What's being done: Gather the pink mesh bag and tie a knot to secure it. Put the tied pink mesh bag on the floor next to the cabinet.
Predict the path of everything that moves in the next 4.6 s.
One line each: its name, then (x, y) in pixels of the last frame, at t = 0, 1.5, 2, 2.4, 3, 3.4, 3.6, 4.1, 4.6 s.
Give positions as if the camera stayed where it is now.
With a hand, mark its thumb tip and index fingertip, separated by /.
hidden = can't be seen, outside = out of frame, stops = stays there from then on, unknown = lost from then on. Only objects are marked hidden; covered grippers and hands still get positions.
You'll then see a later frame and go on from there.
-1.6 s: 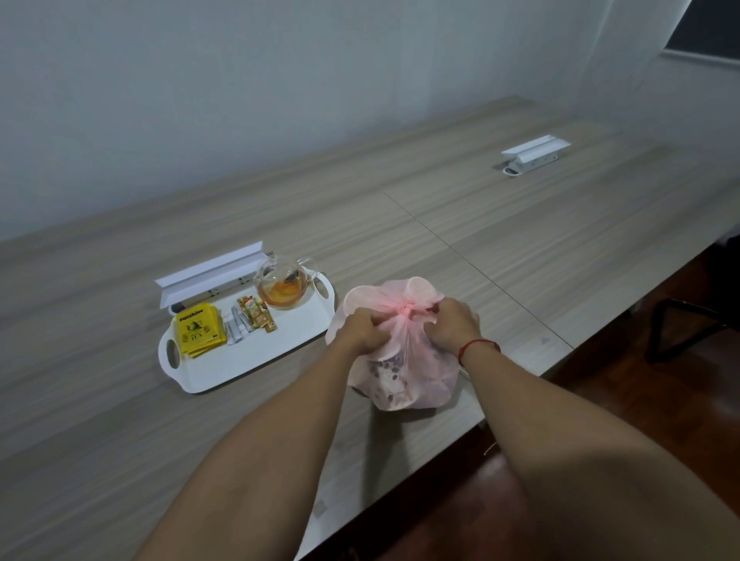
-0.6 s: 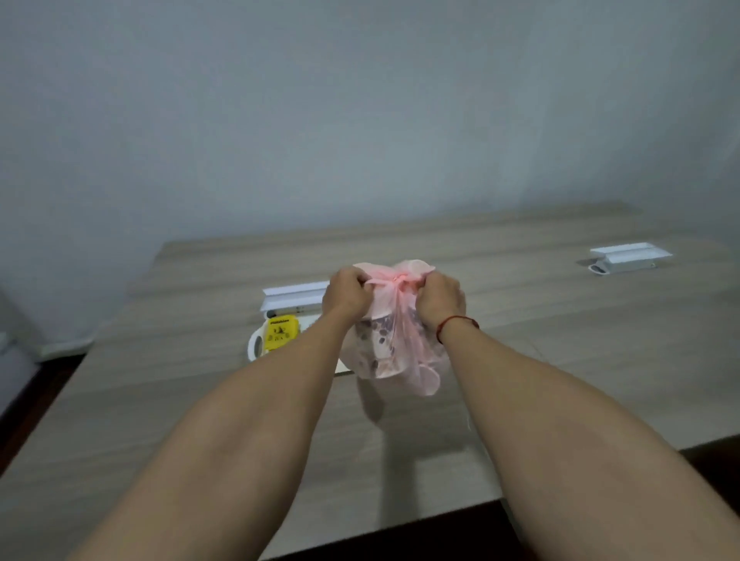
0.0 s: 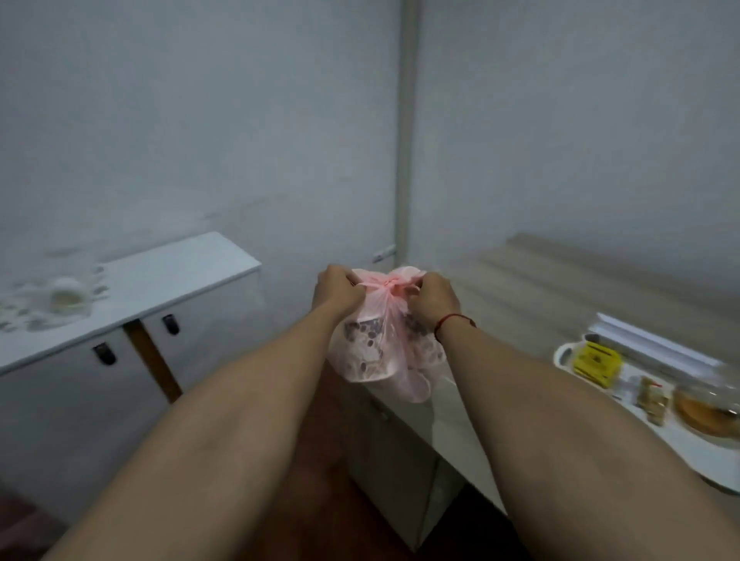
knotted pink bag of cups: (387, 332) outside outside outside outside outside outside outside outside
left hand: (358, 288)/(361, 288) outside outside outside outside outside outside outside outside
right hand: (397, 289)/(400, 291) outside outside outside outside outside outside outside outside

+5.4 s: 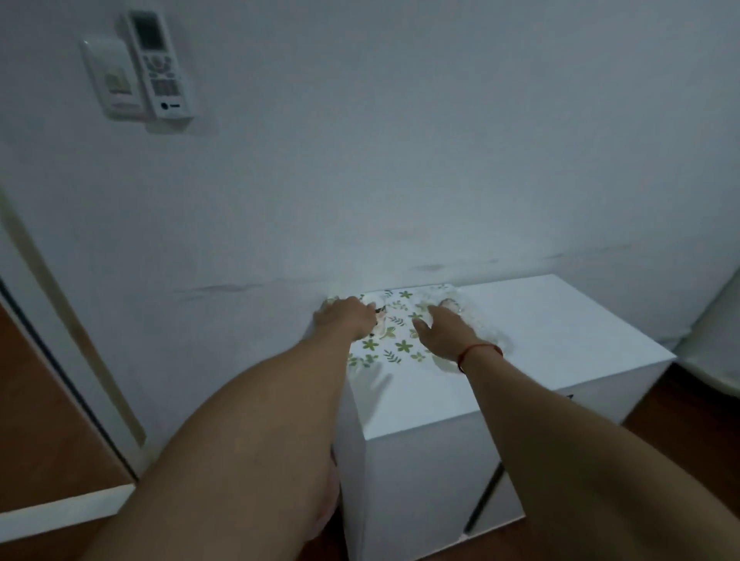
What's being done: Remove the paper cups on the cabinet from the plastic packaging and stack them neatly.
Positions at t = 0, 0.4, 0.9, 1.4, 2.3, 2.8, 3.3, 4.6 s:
clear plastic packaging: (472, 320) (472, 320) (478, 327) (480, 320) (480, 314) (466, 321) (476, 316) (471, 300)
stack of patterned paper cups: hidden (471, 341) (471, 341) (482, 327) (485, 332) (471, 340) (478, 338) (489, 346)
stack of patterned paper cups: (451, 308) (451, 308) (451, 308) (455, 303) (468, 298) (457, 304) (472, 299) (465, 297)
left hand: (371, 302)/(352, 303) (445, 318)/(431, 306) (477, 307)/(461, 294) (480, 308)/(470, 306) (487, 300)/(474, 290) (480, 312)/(451, 303) (492, 306)/(468, 296) (474, 316)/(465, 333)
right hand: (415, 320)/(429, 311) (510, 344)/(507, 342) (509, 346)/(502, 337) (499, 326)/(492, 326) (515, 327)/(506, 324) (497, 336)/(489, 332) (509, 337)/(496, 337) (496, 325)/(493, 342)

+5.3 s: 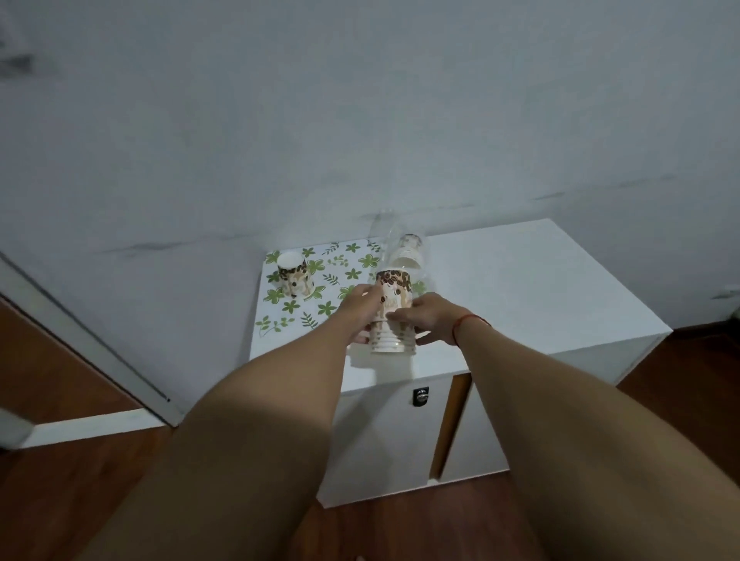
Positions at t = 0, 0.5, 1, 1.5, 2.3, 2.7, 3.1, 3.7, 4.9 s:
clear plastic packaging: (405, 254) (405, 254) (405, 254) (405, 254) (405, 254) (404, 271) (404, 258) (404, 252) (409, 229)
stack of patterned paper cups: (393, 310) (295, 230) (281, 224) (292, 257) stops
stack of patterned paper cups: (407, 252) (407, 252) (407, 252) (407, 252) (407, 252) (410, 254) (411, 247) (415, 254) (422, 259)
left hand: (379, 284)/(380, 290) (279, 195)/(291, 210) (267, 195)/(277, 210) (274, 240)/(286, 247) (343, 221)/(342, 223) (396, 240)/(389, 235) (416, 253)/(409, 239) (418, 246)/(413, 244) (407, 259)/(411, 264)
right hand: (389, 319)/(399, 323) (289, 244)/(303, 223) (273, 240)/(293, 216) (282, 278)/(300, 263) (388, 258)/(399, 247) (419, 280)/(421, 289) (411, 288)/(414, 273) (408, 290)/(409, 266) (438, 264)/(439, 265)

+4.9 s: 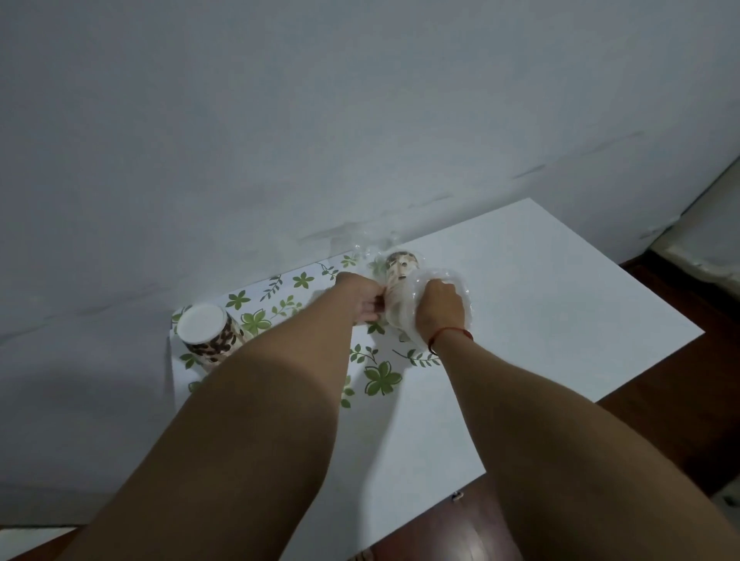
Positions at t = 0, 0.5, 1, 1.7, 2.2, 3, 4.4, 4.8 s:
clear plastic packaging: (416, 289) (425, 308) (440, 318) (397, 300) (456, 321) stops
stack of patterned paper cups: (401, 283) (411, 294) (417, 310) (414, 343) (414, 366) (298, 321) (205, 333) (196, 312)
left hand: (388, 295)/(391, 298) (379, 296)/(368, 289) (403, 322)/(408, 316) (374, 297)/(346, 310) (396, 327)/(381, 349) (265, 275)/(281, 272) (148, 309)/(165, 298) (296, 212)/(275, 213)
right hand: (433, 297)/(431, 295) (441, 326)/(439, 323) (440, 323)/(436, 318) (434, 347)/(421, 312) (409, 356)/(432, 342) (284, 362)/(297, 300) (228, 336)/(246, 303) (372, 245)/(388, 219)

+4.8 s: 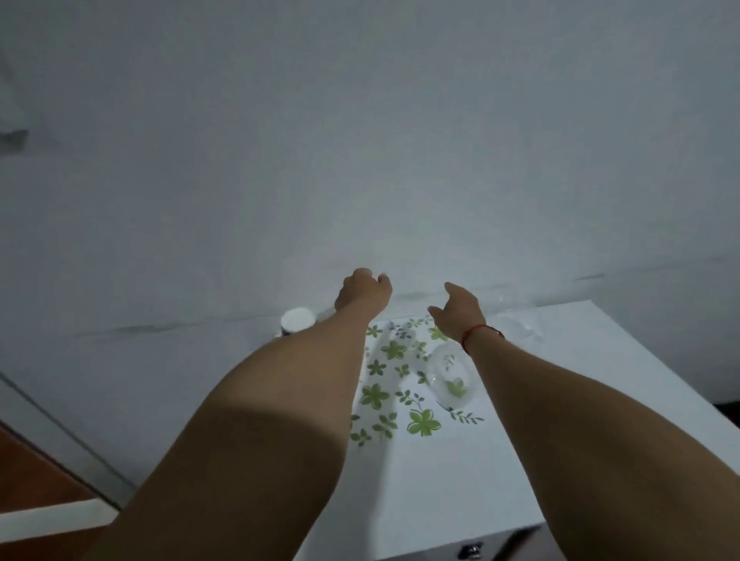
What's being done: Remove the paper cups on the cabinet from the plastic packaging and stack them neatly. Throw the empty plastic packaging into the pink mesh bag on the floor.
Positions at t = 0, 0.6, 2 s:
clear plastic packaging: (476, 356) (521, 347) outside
left hand: (383, 273)/(368, 272) (477, 376)/(442, 352) (11, 313)/outside
right hand: (432, 305)/(448, 290) (493, 338)/(513, 297) (136, 309)/(131, 325)

